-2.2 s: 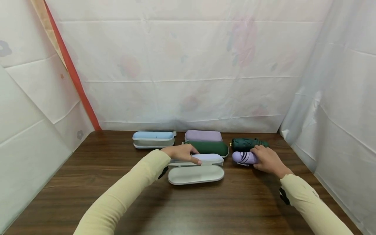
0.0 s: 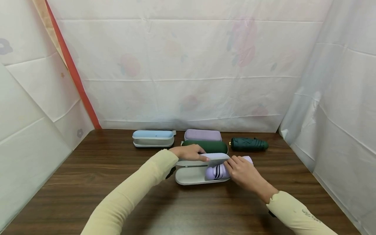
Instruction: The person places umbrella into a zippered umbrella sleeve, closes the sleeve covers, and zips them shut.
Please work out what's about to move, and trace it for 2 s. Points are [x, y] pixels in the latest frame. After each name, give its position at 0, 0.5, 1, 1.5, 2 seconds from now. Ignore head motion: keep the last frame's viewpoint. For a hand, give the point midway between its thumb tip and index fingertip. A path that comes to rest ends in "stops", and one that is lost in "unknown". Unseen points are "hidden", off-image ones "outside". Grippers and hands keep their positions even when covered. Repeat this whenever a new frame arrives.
purple folded umbrella with black stripes: [227, 169] [216, 171] [205, 174] [203, 174] [202, 176]
right hand: [222, 165] [211, 167] [201, 171] [197, 176] [195, 175]

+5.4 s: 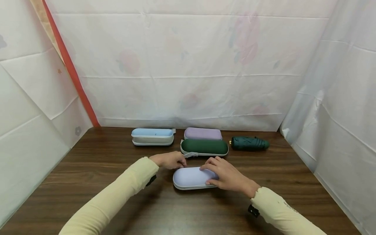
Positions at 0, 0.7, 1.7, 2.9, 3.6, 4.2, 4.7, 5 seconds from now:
lavender zippered umbrella case: [199, 178] [199, 178] [199, 177] [205, 179] [207, 182] [204, 188] [196, 190] [195, 190]
left hand: [179, 169] [175, 170] [163, 176] [177, 181] [179, 180] stops
right hand: [198, 178] [197, 177] [197, 176] [200, 175] [203, 176] [200, 187] [194, 190] [193, 188]

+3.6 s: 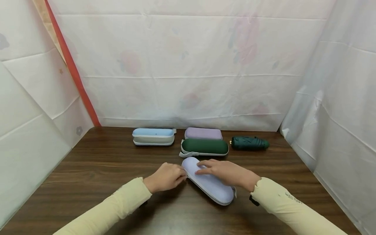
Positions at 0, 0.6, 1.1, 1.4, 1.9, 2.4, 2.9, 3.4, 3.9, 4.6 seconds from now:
lavender zippered umbrella case: [207, 181] [204, 187] [196, 190] [195, 189] [196, 182] [197, 181] [198, 177] [198, 176] stops
left hand: [179, 180] [181, 174] [179, 176] [179, 177] [168, 178] [160, 179] [157, 180] [157, 182] [159, 186] [167, 189]
right hand: [203, 175] [200, 186] [194, 189] [194, 187] [195, 180] [196, 177] stops

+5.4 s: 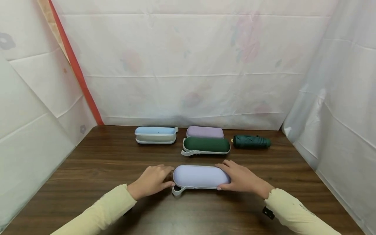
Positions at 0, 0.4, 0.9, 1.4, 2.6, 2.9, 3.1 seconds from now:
lavender zippered umbrella case: [201, 177] [204, 178] [205, 172] [207, 164] stops
left hand: [169, 179] [174, 177] [176, 172] [178, 166] [177, 160] [169, 154] [164, 147]
right hand: [211, 177] [217, 180] [217, 173] [218, 165] [219, 162] [223, 160] [227, 157]

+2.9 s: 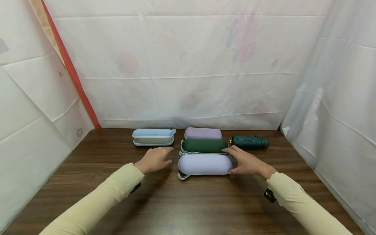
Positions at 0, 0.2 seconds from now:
left hand: [167, 156] [162, 149]

